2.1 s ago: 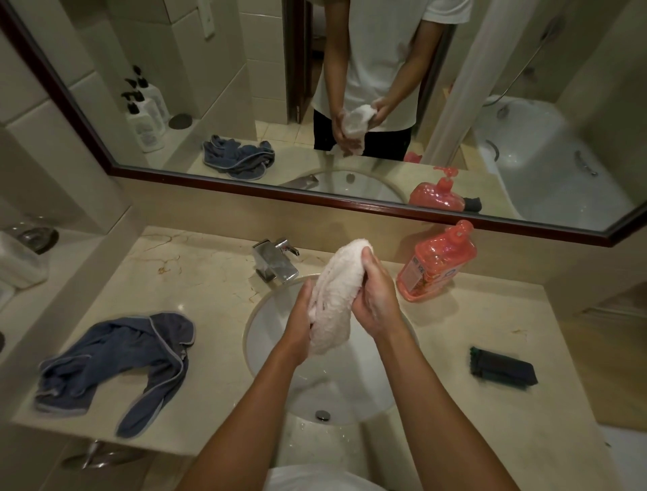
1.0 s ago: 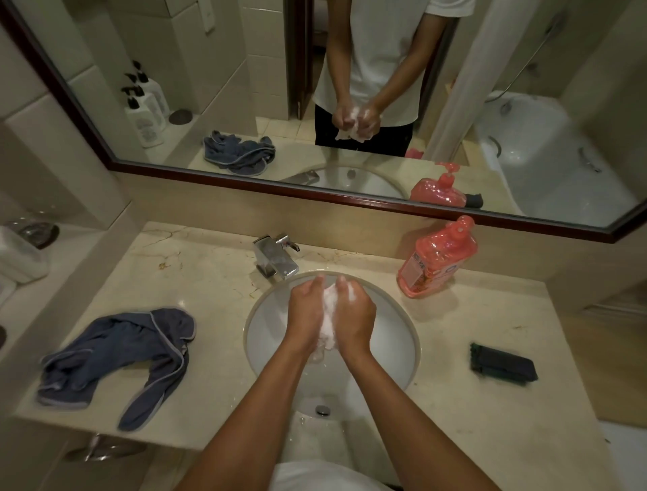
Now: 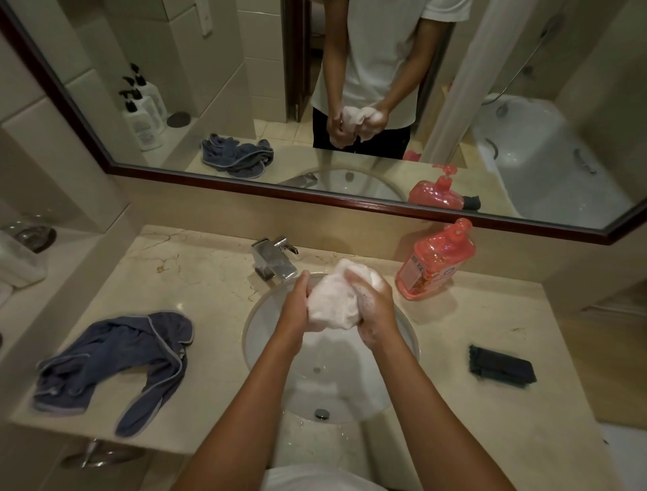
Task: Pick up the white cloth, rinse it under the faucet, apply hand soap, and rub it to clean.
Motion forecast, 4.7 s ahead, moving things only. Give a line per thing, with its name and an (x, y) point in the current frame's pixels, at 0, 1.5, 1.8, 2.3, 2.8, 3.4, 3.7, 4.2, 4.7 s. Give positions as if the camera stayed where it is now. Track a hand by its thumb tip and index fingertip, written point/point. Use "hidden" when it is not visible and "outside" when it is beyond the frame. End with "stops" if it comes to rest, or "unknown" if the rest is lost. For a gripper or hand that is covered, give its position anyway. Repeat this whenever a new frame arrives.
white cloth with flower emblem: (336, 299) (325, 300) (324, 300) (327, 301) (325, 302) (323, 308) (340, 286) (332, 285) (340, 306)
left hand: (306, 271)/(328, 292) (313, 264)/(317, 290) (301, 261)/(310, 284) (315, 263)/(324, 281) (317, 262)/(325, 283) (305, 261)/(320, 263) (327, 273)/(336, 281) (305, 266)/(314, 285) (330, 273)/(333, 270)
right hand: (343, 272)/(345, 271) (338, 264)/(338, 270) (342, 269)/(338, 272) (345, 263)/(338, 269) (343, 265)/(335, 267) (318, 288)/(322, 298) (349, 265)/(342, 262) (353, 271)/(343, 278) (350, 266)/(340, 270)

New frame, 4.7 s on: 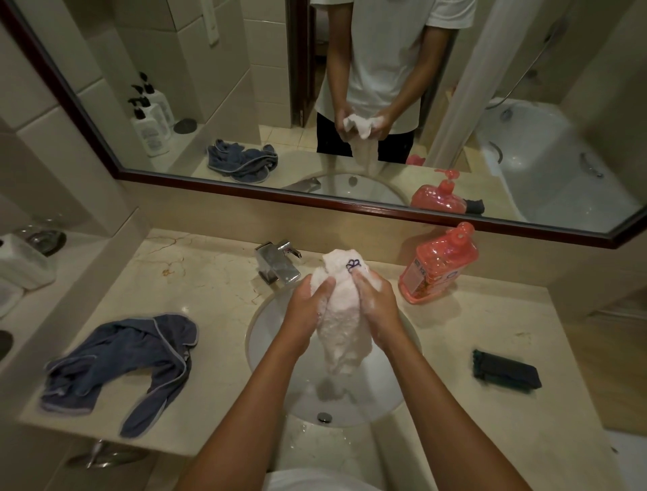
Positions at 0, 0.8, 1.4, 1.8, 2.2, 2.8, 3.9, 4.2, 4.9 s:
white cloth with flower emblem: (342, 309) (334, 319) (330, 319) (338, 313) (336, 312) (338, 315) (347, 300) (363, 285) (356, 308)
left hand: (332, 276)/(335, 274) (314, 258)/(321, 264) (313, 251)/(320, 274) (311, 260)/(315, 291) (324, 263)/(332, 292) (323, 267)/(323, 295) (325, 267)/(354, 279) (345, 288)/(358, 302) (341, 273)/(355, 289)
right hand: (352, 269)/(342, 273) (347, 280)/(344, 292) (339, 289)/(329, 290) (362, 266)/(351, 275) (355, 265)/(343, 285) (356, 270)/(352, 291) (353, 266)/(341, 269) (388, 238)/(379, 236) (364, 273)/(360, 293)

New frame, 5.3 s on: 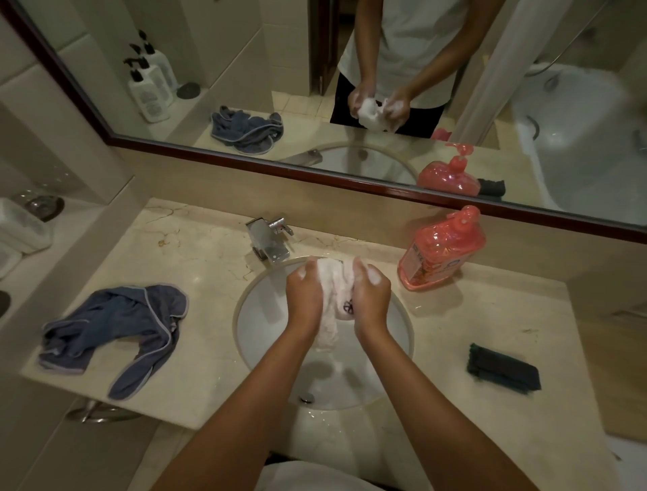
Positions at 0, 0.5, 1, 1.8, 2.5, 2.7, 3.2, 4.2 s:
white cloth with flower emblem: (334, 296) (332, 297) (334, 309) (300, 313) (280, 295) (279, 291) (285, 288) (290, 305)
left hand: (313, 260)/(324, 276) (324, 261)/(339, 273) (319, 271)/(336, 283) (285, 277)/(292, 287) (270, 284)/(272, 283) (270, 279)/(273, 279) (278, 277)/(278, 274) (277, 276)/(281, 283)
right hand: (355, 261)/(351, 281) (353, 262)/(340, 271) (350, 274)/(343, 285) (309, 288)/(300, 291) (290, 234)/(290, 232) (291, 234)/(290, 239) (295, 233)/(298, 230) (286, 282)/(283, 284)

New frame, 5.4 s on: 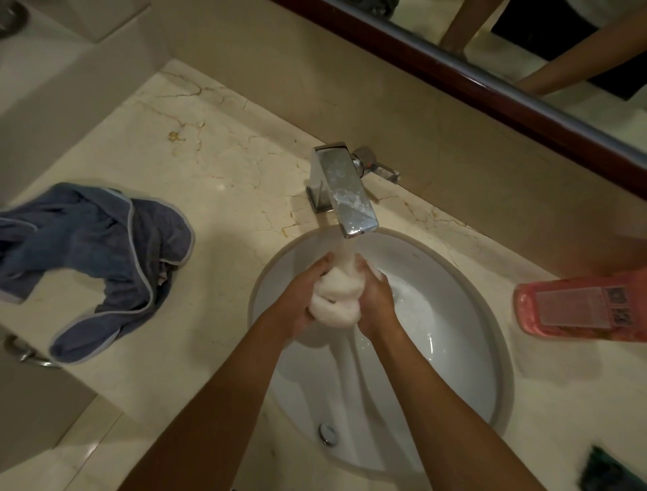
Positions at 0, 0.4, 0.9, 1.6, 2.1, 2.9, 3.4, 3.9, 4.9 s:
white cloth with flower emblem: (338, 296) (330, 288) (333, 280) (353, 279) (354, 284) (347, 270) (337, 280) (338, 269) (340, 278)
left hand: (332, 254)/(345, 264) (316, 253)/(324, 265) (317, 245)/(327, 258) (352, 242)/(350, 264) (336, 254)/(348, 262) (330, 243)/(332, 245) (326, 239)/(340, 253) (316, 244)/(319, 238) (313, 252)/(329, 269)
right hand: (354, 257)/(343, 264) (337, 257)/(332, 258) (340, 248)/(336, 262) (368, 262)/(366, 260) (370, 260)/(361, 263) (359, 259)/(367, 246) (349, 244)/(336, 252) (360, 255)/(343, 258) (345, 247)/(334, 248)

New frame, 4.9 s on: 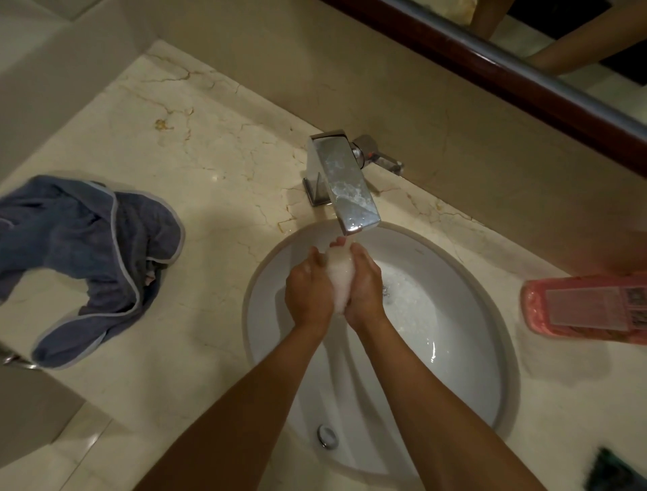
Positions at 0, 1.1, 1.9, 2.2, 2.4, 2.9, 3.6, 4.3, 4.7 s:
white cloth with flower emblem: (340, 275) (336, 273) (343, 277) (344, 263) (343, 267) (348, 272) (337, 270) (326, 277) (347, 262)
left hand: (310, 248)/(328, 266) (317, 240)/(326, 263) (329, 245)/(330, 270) (331, 233)/(336, 246) (333, 237)/(334, 251) (331, 238)/(340, 258) (321, 242)/(325, 273) (314, 247)/(326, 257) (336, 243)/(335, 240)
right hand: (345, 243)/(333, 243) (342, 243)/(331, 249) (349, 250)/(341, 259) (360, 241)/(346, 238) (351, 249)/(345, 238) (350, 248)/(346, 246) (346, 249)/(341, 257) (340, 239)/(339, 260) (361, 249)/(357, 248)

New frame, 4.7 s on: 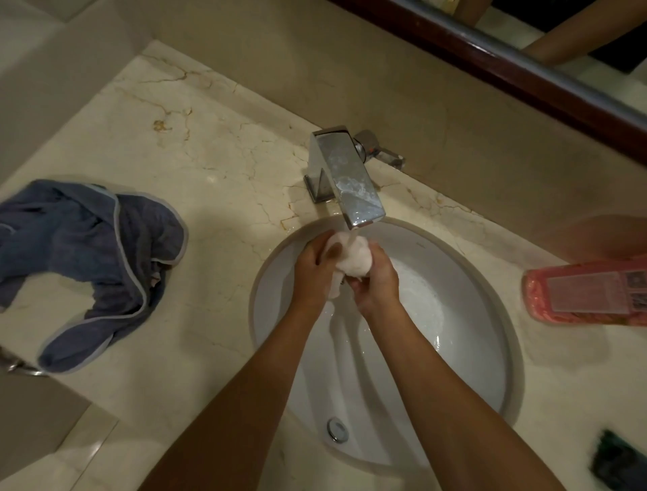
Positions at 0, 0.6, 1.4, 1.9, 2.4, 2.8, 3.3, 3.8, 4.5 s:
white cloth with flower emblem: (350, 258) (354, 259) (352, 266) (349, 263) (345, 270) (347, 261) (352, 260) (363, 269) (365, 268)
left hand: (339, 239)/(338, 236) (335, 233)/(345, 245) (340, 238)/(346, 256) (326, 246)/(335, 236) (332, 249)/(337, 249) (323, 226)/(332, 235) (333, 241)/(331, 236) (341, 229)/(352, 248) (346, 242)/(357, 251)
right hand: (364, 244)/(359, 244) (367, 242)/(365, 233) (365, 253)/(364, 239) (364, 246)/(361, 242) (359, 242)/(351, 245) (355, 244)/(359, 232) (367, 239)/(361, 233) (369, 248)/(362, 246) (382, 248)/(370, 252)

